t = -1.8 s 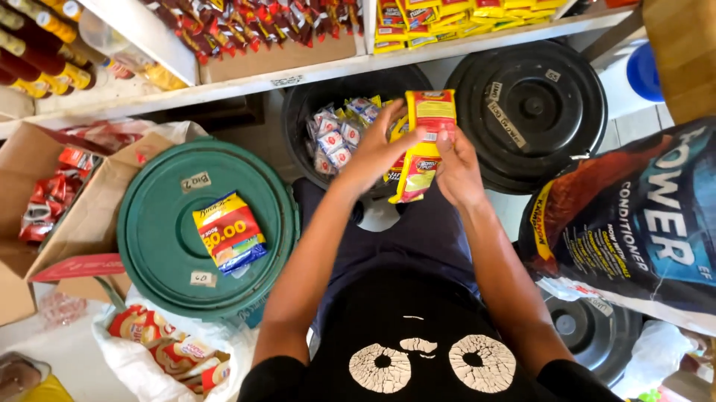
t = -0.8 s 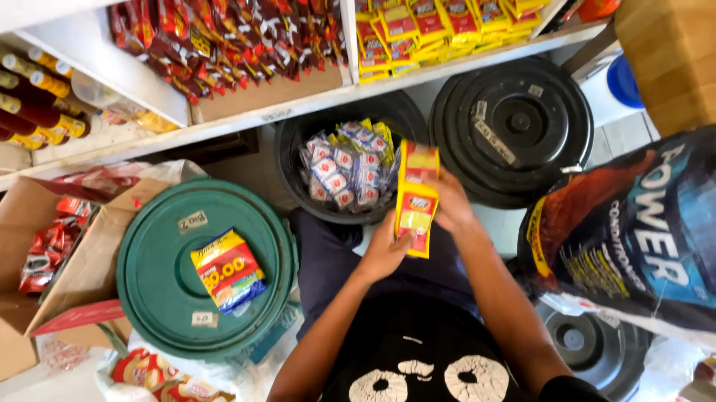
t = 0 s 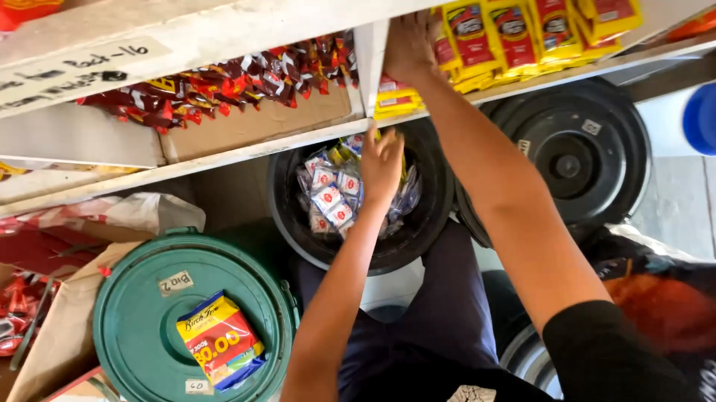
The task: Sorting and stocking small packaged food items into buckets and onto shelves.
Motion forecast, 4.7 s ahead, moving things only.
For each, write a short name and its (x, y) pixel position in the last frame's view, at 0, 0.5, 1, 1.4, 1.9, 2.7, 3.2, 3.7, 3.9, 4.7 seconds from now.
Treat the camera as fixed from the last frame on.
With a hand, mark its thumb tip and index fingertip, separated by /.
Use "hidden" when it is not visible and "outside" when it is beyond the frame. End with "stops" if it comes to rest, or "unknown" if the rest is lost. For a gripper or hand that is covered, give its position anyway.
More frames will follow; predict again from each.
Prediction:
clear pack of white sachets: hidden (370, 145) (370, 145) (374, 147) (370, 143) (365, 177) (363, 200) (330, 272) stops
clear pack of white sachets: hidden hidden hidden hidden hidden hidden hidden (376, 191) (376, 191) (365, 223)
left hand: (399, 138)/(377, 123) (351, 231)/(339, 228) (346, 230)/(336, 235) (344, 229)/(337, 235) (348, 233)/(342, 240) (347, 232)/(342, 238) (354, 229)/(338, 226) (340, 279)/(333, 260) (337, 274)/(329, 259) (333, 275)/(324, 258)
right hand: (383, 33)/(390, 3) (431, 108)/(433, 99) (380, 165)/(385, 160) (389, 158)/(391, 160) (387, 151)/(389, 143) (360, 192)/(391, 160) (364, 215)/(371, 194) (366, 232)/(356, 230) (354, 213)/(358, 198) (373, 242)/(384, 222)

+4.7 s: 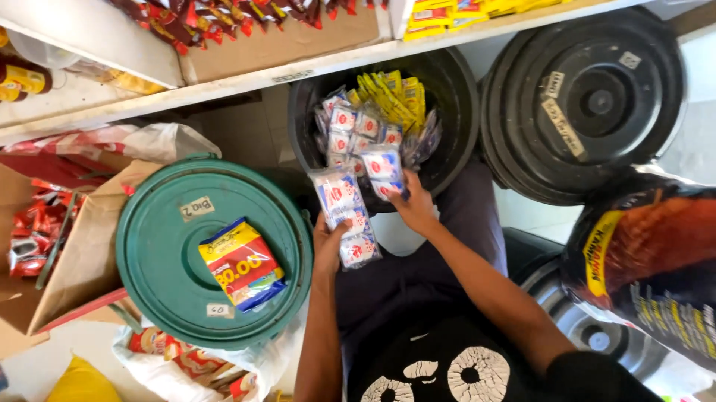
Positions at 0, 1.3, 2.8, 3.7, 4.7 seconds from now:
clear pack of white sachets: (346, 218) (467, 241) (464, 250) (603, 123) (537, 101)
clear pack of white sachets: (384, 171) (474, 237) (475, 245) (608, 127) (574, 114)
left hand: (350, 222)/(341, 206) (465, 227)/(445, 200) (469, 244)/(450, 213) (440, 205)/(429, 185) (371, 178)/(361, 181)
right hand: (389, 192)/(401, 172) (474, 225)/(469, 212) (474, 228)/(466, 219) (602, 108)/(619, 98) (330, 137)/(342, 118)

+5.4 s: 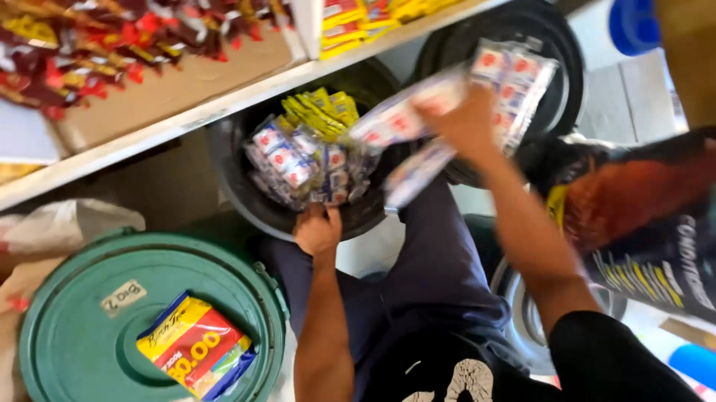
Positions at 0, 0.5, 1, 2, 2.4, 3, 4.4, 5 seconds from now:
bunch of white sachet packs: (412, 121) (502, 61) (481, 45) stops
stack of white sachet packs: (282, 156) (282, 156) (282, 156) (274, 163) (362, 143) (522, 60) stops
left hand: (330, 203)/(321, 212) (327, 204)/(317, 213) (325, 205)/(315, 214) (327, 204)/(316, 211) (328, 200)/(320, 207) (327, 202)/(318, 211) (274, 189)/(259, 188) (268, 223)/(262, 201)
right hand: (417, 108)/(451, 99) (534, 13)/(555, 18) unknown

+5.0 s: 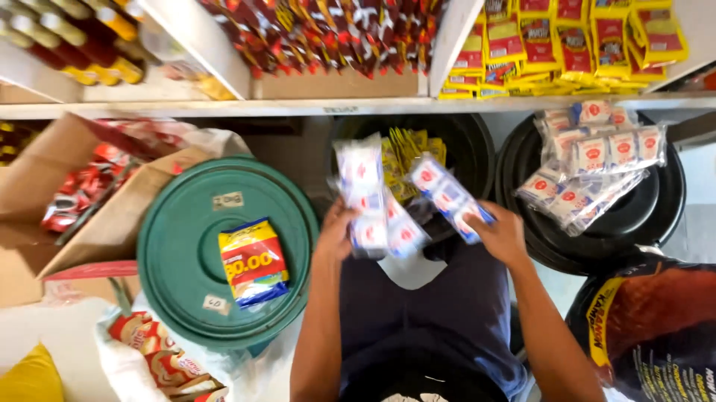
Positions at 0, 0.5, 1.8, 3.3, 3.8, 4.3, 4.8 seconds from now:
clear pack of white sachets: (450, 199) (435, 285) (501, 55) (504, 21) stops
clear pack of white sachets: (398, 226) (411, 309) (429, 268) (434, 267) (468, 250) (641, 254) (552, 306)
clear pack of white sachets: (362, 195) (375, 258) (383, 275) (384, 256) (390, 254) (393, 267) (391, 263)
clear pack of white sachets: hidden (392, 285) (406, 304) (408, 297) (414, 301) (419, 313) (414, 311)
left hand: (359, 213)/(360, 196) (373, 272)/(399, 257) (379, 279)/(396, 269) (381, 262)/(402, 248) (386, 266)/(410, 249) (389, 276)/(415, 254) (385, 273)/(412, 259)
right hand: (464, 217)/(471, 207) (443, 307)/(443, 289) (499, 19)/outside (441, 262)/(437, 260) (472, 248)/(467, 246) (715, 238)/(632, 183) (587, 338)/(528, 248)

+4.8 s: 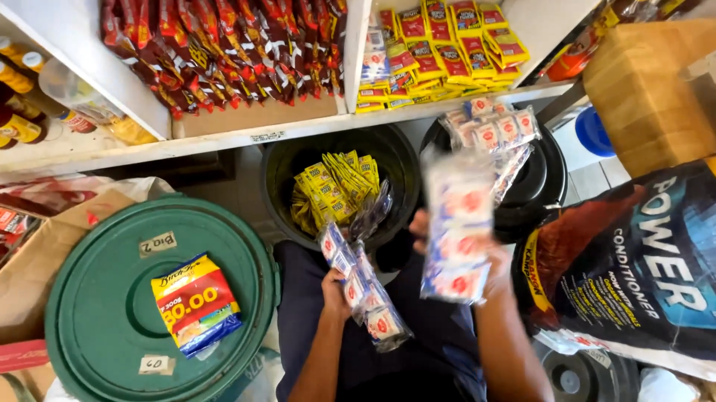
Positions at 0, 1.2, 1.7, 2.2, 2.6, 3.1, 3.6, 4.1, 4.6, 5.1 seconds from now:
clear pack of white sachets: (459, 229) hidden (395, 44) (399, 39) (392, 35) (395, 38) (398, 46) stops
clear pack of white sachets: (345, 266) (353, 282) (350, 277) (347, 274) (346, 274) (346, 273) (355, 265) (401, 235) (447, 80) (430, 55)
clear pack of white sachets: (376, 304) (379, 285) (374, 281) (373, 280) (371, 278) (370, 279) (379, 312) (376, 307) (371, 298) (370, 288)
left hand: (341, 275)/(363, 258) (349, 280)/(373, 265) (347, 278)/(365, 260) (345, 275)/(366, 259) (345, 275)/(367, 256) (343, 276)/(367, 257) (357, 270)/(364, 264) (361, 275)/(366, 269) (362, 272)/(362, 264) (367, 278)/(366, 272)

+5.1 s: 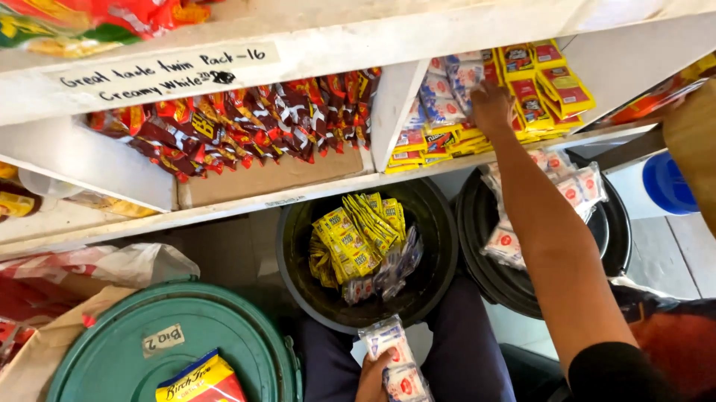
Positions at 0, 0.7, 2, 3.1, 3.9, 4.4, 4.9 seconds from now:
clear pack of white sachets: (396, 360) (395, 356) (391, 352) (440, 289) (497, 79) (490, 78) (503, 86)
left hand: (392, 349)/(392, 338) (392, 347)/(391, 334) (387, 343)/(387, 331) (413, 269)/(426, 254) (394, 297)/(371, 284) (392, 293)/(373, 288) (394, 300)/(372, 291)
right hand: (475, 92)/(483, 79) (437, 104)/(448, 96) (461, 100)/(464, 87) (436, 345)/(444, 296) (481, 100)/(497, 65) (480, 89)/(484, 66) (537, 132)/(542, 111)

